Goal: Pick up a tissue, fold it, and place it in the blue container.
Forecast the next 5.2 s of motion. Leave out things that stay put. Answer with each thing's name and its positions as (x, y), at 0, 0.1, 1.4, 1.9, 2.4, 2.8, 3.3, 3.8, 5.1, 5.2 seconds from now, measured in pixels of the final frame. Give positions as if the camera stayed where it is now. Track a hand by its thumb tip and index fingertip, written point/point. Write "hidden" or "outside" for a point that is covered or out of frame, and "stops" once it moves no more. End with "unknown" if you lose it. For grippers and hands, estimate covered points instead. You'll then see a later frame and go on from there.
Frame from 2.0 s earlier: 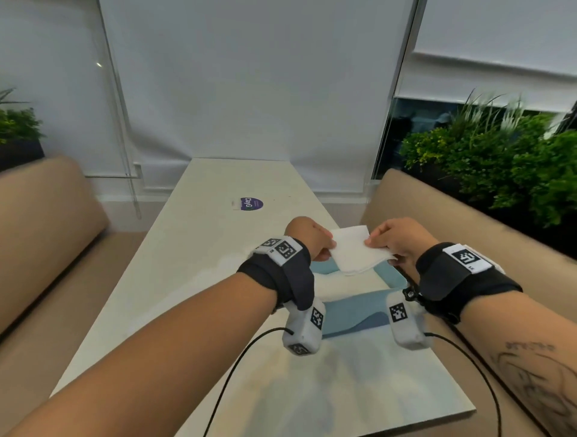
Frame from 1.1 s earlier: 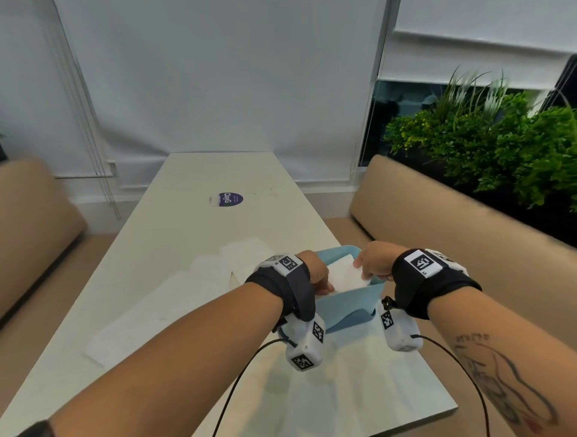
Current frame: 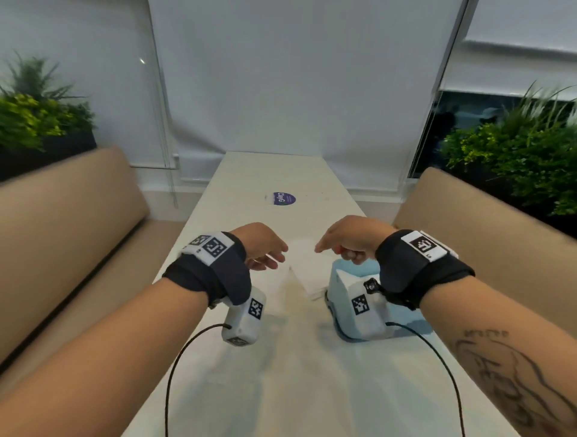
white paper tissue: hidden hidden (203, 301) (221, 276) (221, 261) (230, 265) (236, 261) (229, 267) (224, 279) (227, 279)
left hand: (281, 248)/(287, 251) (252, 256)/(259, 258) (198, 268)/(196, 272) (210, 261)/(214, 261) (212, 271)/(216, 268) (222, 256)/(228, 257) (222, 262)/(230, 254) (220, 257)/(230, 254) (237, 248)/(234, 255) (247, 245)/(240, 253)
right hand: (317, 253)/(327, 252) (291, 259)/(299, 261) (221, 281)/(243, 305) (235, 240)/(232, 237) (246, 248)/(235, 230) (248, 262)/(244, 253) (259, 259)/(249, 252) (264, 253)/(242, 246) (242, 257)/(245, 250) (241, 245)/(246, 253)

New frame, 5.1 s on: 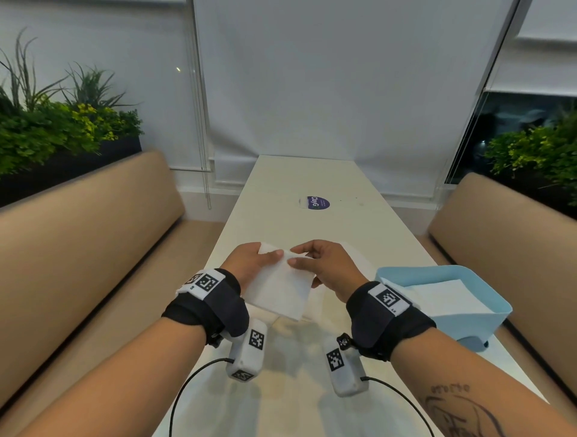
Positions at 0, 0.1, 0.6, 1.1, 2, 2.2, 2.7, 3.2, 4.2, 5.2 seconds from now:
white paper tissue: (280, 283) (285, 283) (313, 267) (427, 253) (425, 303) (421, 305) (436, 296) stops
white paper tissue: hidden hidden hidden hidden (289, 280) (289, 280) (289, 280) (289, 280) (278, 286) (285, 294)
left hand: (284, 252)/(280, 259) (296, 249)/(287, 257) (298, 223)/(296, 237) (383, 242)/(376, 231) (394, 288)/(393, 286) (390, 295)/(386, 287) (377, 262)/(365, 260) (258, 283)/(250, 287) (268, 290)/(275, 286) (267, 274)/(276, 268)
right hand: (289, 261)/(292, 255) (289, 249)/(293, 257) (330, 259)/(339, 268) (436, 236)/(447, 233) (430, 311)/(420, 298) (426, 314)/(416, 299) (396, 285)/(398, 278) (293, 292)/(297, 288) (278, 290)/(284, 289) (327, 275)/(301, 244)

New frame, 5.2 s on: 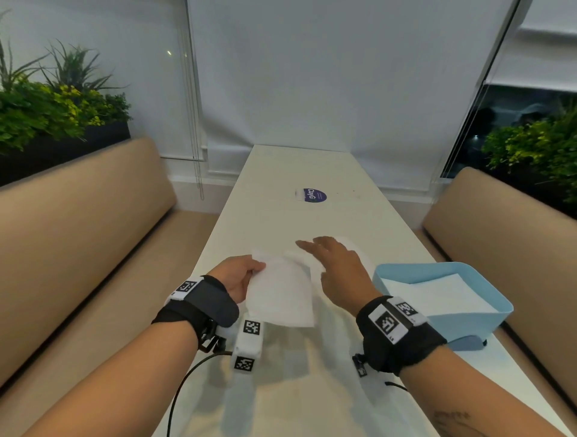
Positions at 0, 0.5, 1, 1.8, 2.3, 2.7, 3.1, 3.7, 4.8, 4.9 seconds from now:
white paper tissue: (281, 290) (274, 280) (284, 262) (286, 261) (287, 251) (296, 244) (340, 236) (455, 258) (466, 298) (462, 297)
left hand: (263, 270)/(273, 264) (268, 259)/(282, 265) (271, 260)/(279, 254) (268, 245)/(286, 251) (282, 269)/(281, 258) (294, 275)/(291, 253) (330, 255)/(312, 221) (438, 276)/(444, 268) (459, 304)/(448, 303) (469, 307)/(457, 300)
right hand: (326, 272)/(299, 240) (296, 285)/(276, 274) (295, 257)/(295, 263) (291, 252)/(306, 256) (290, 255)/(313, 235) (300, 276)/(312, 253) (366, 254)/(373, 240) (482, 266)/(482, 265) (468, 285)/(467, 293) (467, 294)/(474, 301)

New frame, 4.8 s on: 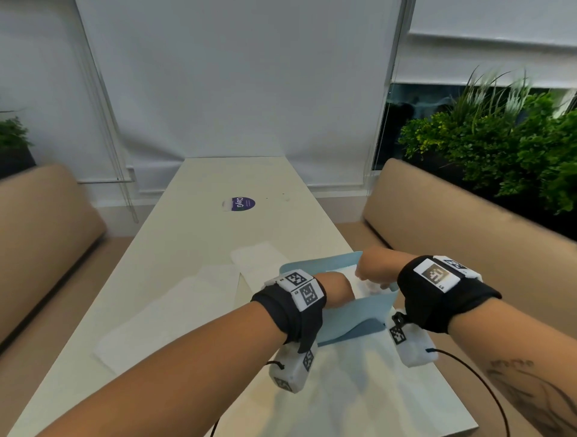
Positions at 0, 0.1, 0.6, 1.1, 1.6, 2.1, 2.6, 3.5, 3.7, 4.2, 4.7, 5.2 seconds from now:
white paper tissue: (361, 284) (356, 283) (340, 286) stops
white paper tissue: (206, 293) (206, 293) (206, 293) (206, 293) (206, 293) (198, 296) (198, 309) (204, 281) (199, 271) (183, 277) (181, 277) (176, 280)
left hand: (348, 291)/(345, 292) (355, 293)/(351, 287) (341, 274)/(334, 283) (162, 306)/(160, 313) (156, 325)/(167, 323) (170, 298)/(178, 303) (162, 305)/(181, 287) (157, 311)/(155, 303) (148, 295)/(141, 292) (155, 275)/(165, 275) (157, 272)/(169, 274) (160, 271)/(161, 278)
right hand: (363, 271)/(364, 279) (363, 279)/(367, 286) (346, 277)/(348, 283) (209, 307)/(216, 307) (180, 332)/(190, 321) (183, 316)/(188, 319) (205, 290)/(210, 291) (216, 261)/(219, 254) (211, 270)/(216, 259) (198, 280)/(184, 252) (194, 285)/(169, 259) (192, 293)/(166, 266)

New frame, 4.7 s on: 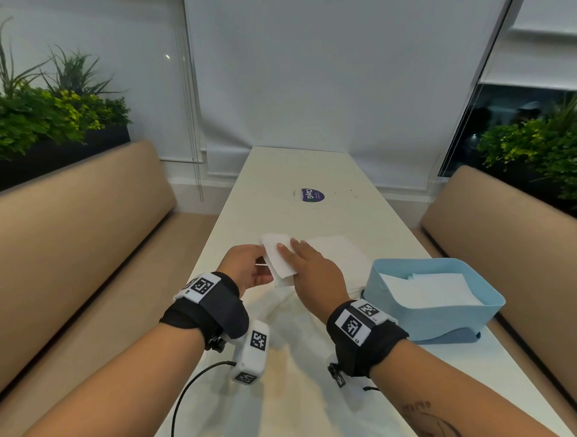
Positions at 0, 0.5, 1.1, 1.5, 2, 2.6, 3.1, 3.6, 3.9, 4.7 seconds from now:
white paper tissue: (280, 257) (277, 259) (295, 258) (303, 251) (327, 238) (431, 271) (420, 295) (418, 295) (428, 288) (428, 288)
left hand: (267, 249)/(276, 252) (269, 248)/(271, 254) (276, 240)/(286, 245) (282, 236)/(285, 246) (307, 223)/(294, 219) (404, 269)/(398, 253) (390, 280)/(389, 273) (388, 292)/(383, 285) (387, 266)/(375, 262) (239, 283)/(227, 276)
right hand: (298, 265)/(278, 238) (294, 272)/(272, 244) (294, 245)/(293, 242) (330, 227)/(330, 243) (343, 218)/(351, 226) (440, 272)/(441, 267) (426, 303)/(417, 288) (424, 303)/(410, 292) (412, 280)/(407, 272) (270, 294)/(277, 286)

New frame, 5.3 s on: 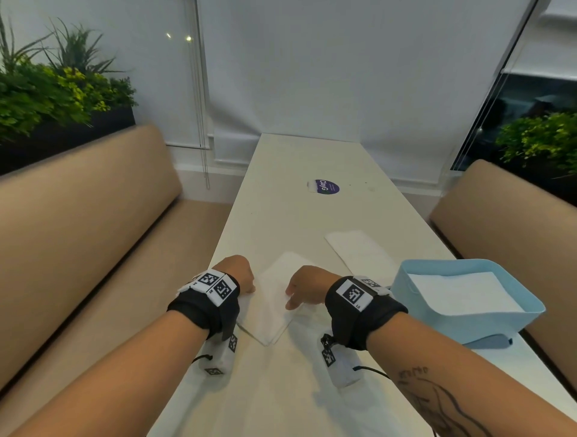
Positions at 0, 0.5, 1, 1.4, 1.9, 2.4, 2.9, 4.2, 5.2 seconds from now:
white paper tissue: (273, 296) (276, 292) (288, 266) (292, 269) (312, 275) (319, 287) (326, 278) (341, 247) (442, 238)
left hand: (251, 284)/(246, 276) (252, 269)/(252, 274) (282, 253)/(287, 257) (286, 252)/(294, 260) (298, 277)/(311, 274) (297, 286)/(311, 289) (290, 265)/(294, 248) (319, 256)/(319, 232) (421, 248)/(412, 230)
right hand: (286, 304)/(290, 291) (287, 309)/(291, 291) (291, 274)/(282, 252) (299, 278)/(287, 272) (313, 264)/(318, 264) (313, 269)/(331, 268) (320, 261)/(325, 244) (359, 226)/(367, 245) (457, 242)/(466, 241)

